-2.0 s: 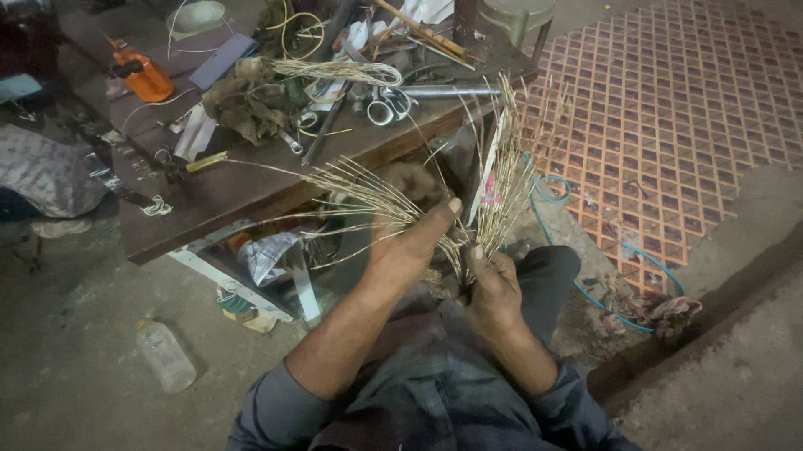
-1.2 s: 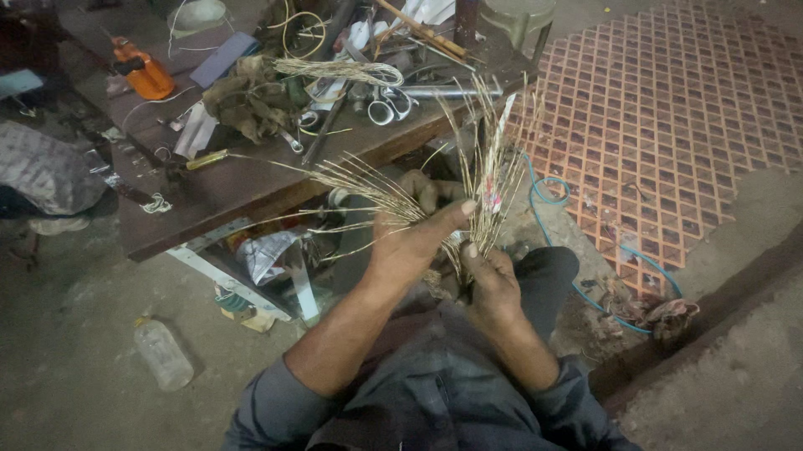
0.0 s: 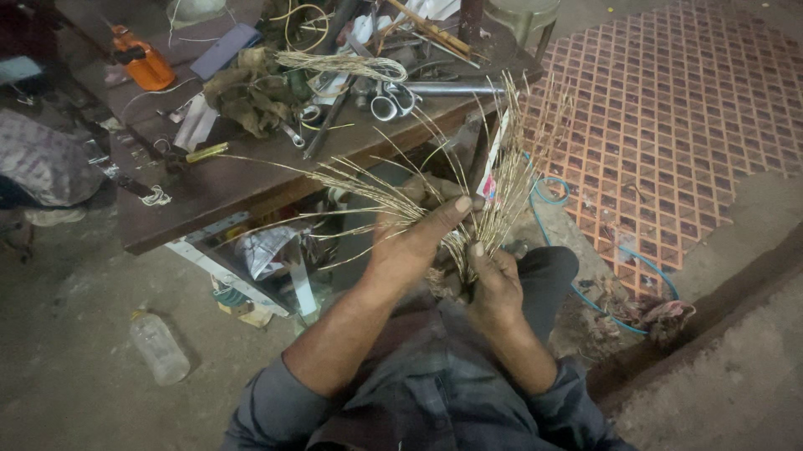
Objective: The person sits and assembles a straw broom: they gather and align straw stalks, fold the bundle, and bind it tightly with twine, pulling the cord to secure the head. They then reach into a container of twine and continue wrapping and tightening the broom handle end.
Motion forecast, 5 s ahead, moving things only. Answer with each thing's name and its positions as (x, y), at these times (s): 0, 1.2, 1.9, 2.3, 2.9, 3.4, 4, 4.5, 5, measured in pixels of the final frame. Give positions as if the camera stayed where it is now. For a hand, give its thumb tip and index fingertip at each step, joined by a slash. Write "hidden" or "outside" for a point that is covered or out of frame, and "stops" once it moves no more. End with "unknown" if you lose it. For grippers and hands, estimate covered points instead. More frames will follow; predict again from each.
left hand: (464, 205)/(463, 198) (454, 197)/(444, 174) (461, 210)/(455, 180) (441, 202)/(443, 190) (443, 198)/(449, 196) (470, 195)/(469, 179) (465, 188)/(458, 182) (456, 189)/(448, 187) (463, 197)/(450, 184)
right hand: (481, 245)/(451, 258) (480, 240)/(460, 252) (469, 246)/(445, 258) (467, 242)/(445, 256) (471, 241)/(444, 249) (468, 245)/(445, 251) (478, 232)/(454, 227) (478, 233)/(456, 238) (480, 237)/(455, 231)

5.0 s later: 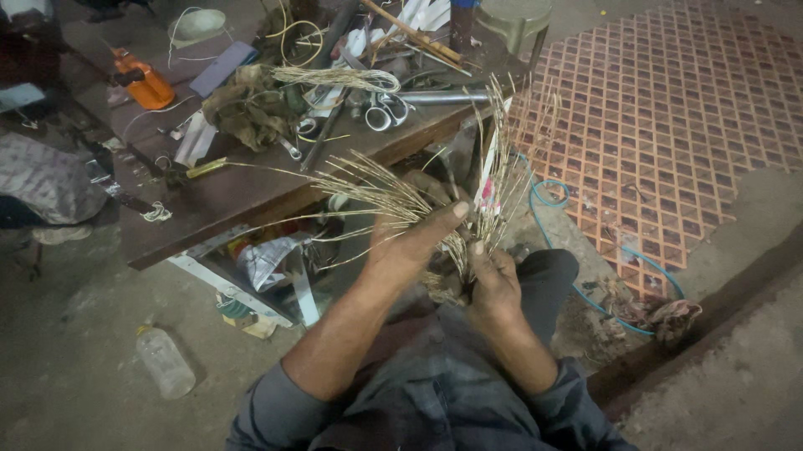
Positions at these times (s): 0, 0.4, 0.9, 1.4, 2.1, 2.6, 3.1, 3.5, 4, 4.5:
bundle of straw-coloured strands: (457, 251) (454, 255) (460, 233) (466, 223) (454, 219) (456, 221) (456, 219) (454, 220) (459, 227) (459, 228)
left hand: (460, 211)/(447, 198) (469, 210)/(465, 192) (465, 187)/(453, 180) (453, 176)/(443, 158) (439, 175)/(439, 160) (444, 176)/(439, 151) (451, 170)/(458, 126) (472, 185)/(472, 170) (461, 185)/(455, 178) (464, 192)/(457, 178)
right hand: (479, 247)/(454, 241) (473, 248)/(446, 261) (482, 226)/(455, 216) (490, 213)/(462, 218) (479, 207)/(460, 225) (482, 207)/(456, 229) (478, 220)/(459, 211) (481, 219)/(463, 226) (489, 208)/(467, 217) (488, 211)/(464, 216)

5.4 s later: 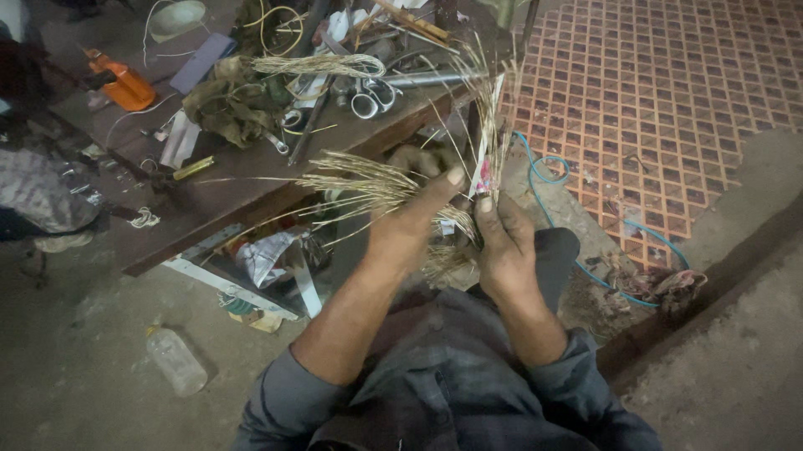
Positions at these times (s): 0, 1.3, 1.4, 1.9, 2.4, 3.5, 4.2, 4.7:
left hand: (454, 182)/(431, 176) (438, 173)/(444, 159) (454, 177)/(447, 155) (456, 180)/(431, 168) (454, 181)/(453, 171) (449, 179)/(441, 169) (456, 175)/(446, 166) (453, 186)/(426, 181)
right hand: (487, 197)/(463, 202) (479, 205)/(463, 218) (480, 206)/(459, 215) (478, 203)/(456, 217) (468, 209)/(447, 216) (473, 203)/(452, 210) (472, 204)/(450, 208) (475, 206)/(452, 215)

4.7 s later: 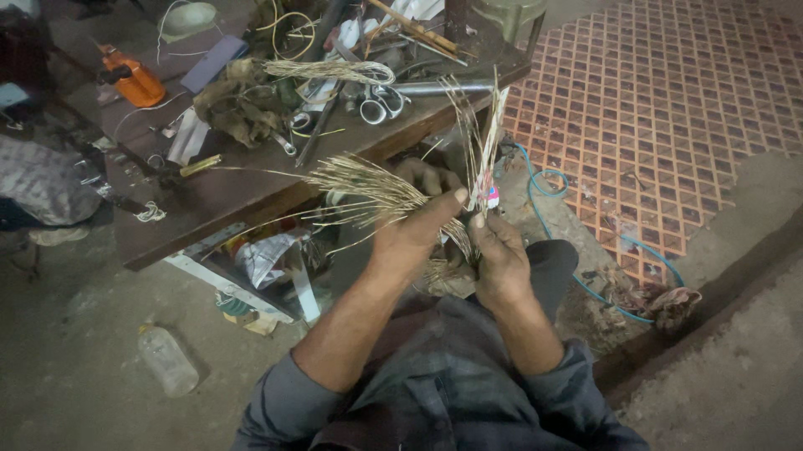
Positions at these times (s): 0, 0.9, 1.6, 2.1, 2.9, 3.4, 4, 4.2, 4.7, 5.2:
left hand: (461, 196)/(433, 191) (467, 193)/(467, 177) (461, 195)/(456, 174) (459, 191)/(448, 181) (464, 191)/(457, 184) (458, 179)/(446, 172) (462, 193)/(461, 185) (457, 193)/(458, 186) (464, 196)/(464, 180) (461, 190)/(463, 184)

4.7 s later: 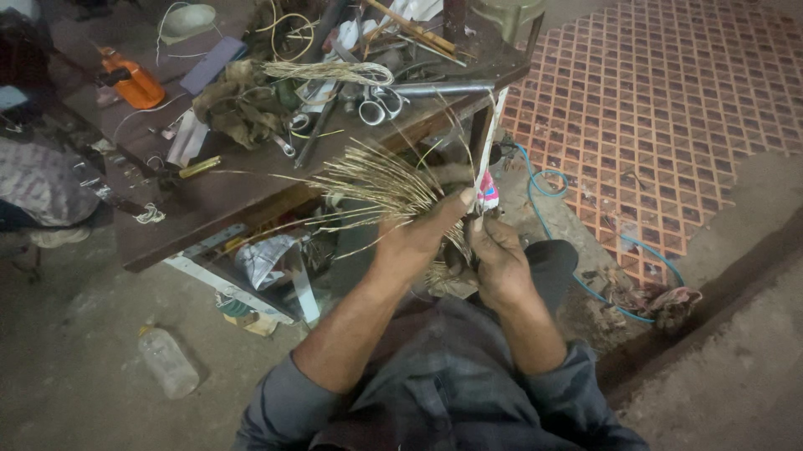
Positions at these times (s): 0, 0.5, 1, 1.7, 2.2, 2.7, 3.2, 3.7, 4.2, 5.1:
bundle of straw-coloured strands: (453, 232) (454, 232) (451, 230) (450, 232) (449, 223) (449, 228) (447, 229) (442, 219) (445, 213) (442, 161)
left hand: (467, 200)/(467, 184) (463, 193)/(466, 188) (460, 192)/(465, 181) (458, 202)/(462, 198) (450, 192)/(449, 177) (461, 195)/(464, 185) (460, 194)/(467, 185) (433, 191)/(451, 196) (446, 164)/(463, 189) (450, 227)/(445, 123)
right hand: (480, 220)/(461, 243) (483, 220)/(463, 244) (479, 222)/(463, 248) (480, 221)/(462, 247) (469, 220)/(449, 234) (471, 225)/(457, 249) (472, 227)/(455, 251) (473, 222)/(449, 239) (463, 232)/(446, 222) (468, 174)/(465, 138)

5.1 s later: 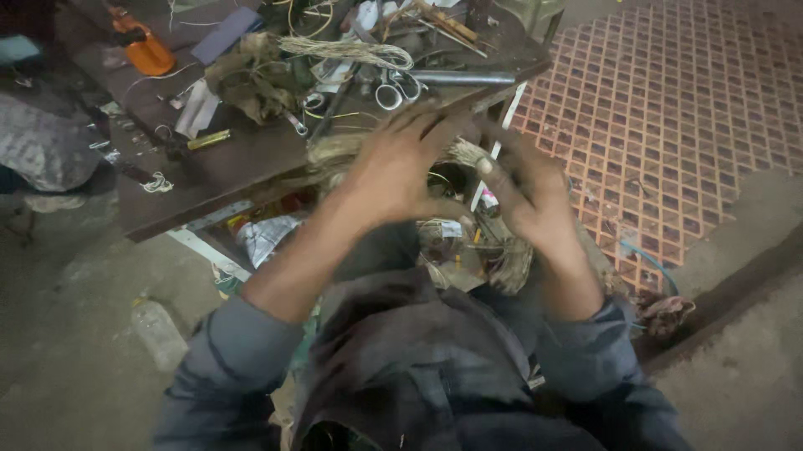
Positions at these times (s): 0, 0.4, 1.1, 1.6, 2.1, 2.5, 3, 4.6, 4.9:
bundle of straw-coloured strands: (462, 153) (472, 174) (472, 175) (402, 77) (418, 63) (398, 34) (399, 21) (353, 6) (353, 6)
left hand: (463, 219)/(469, 114) (482, 214)/(470, 155) (481, 205)/(478, 196) (366, 105)/(378, 75) (406, 107)/(391, 114) (373, 67)/(378, 55) (387, 61)/(378, 57) outside outside
right hand: (487, 168)/(487, 131) (500, 111)/(526, 75) (595, 75)/(543, 112) (462, 114)/(449, 111) (467, 87)/(460, 74) (425, 105)/(420, 106) (440, 67)/(441, 57) outside outside

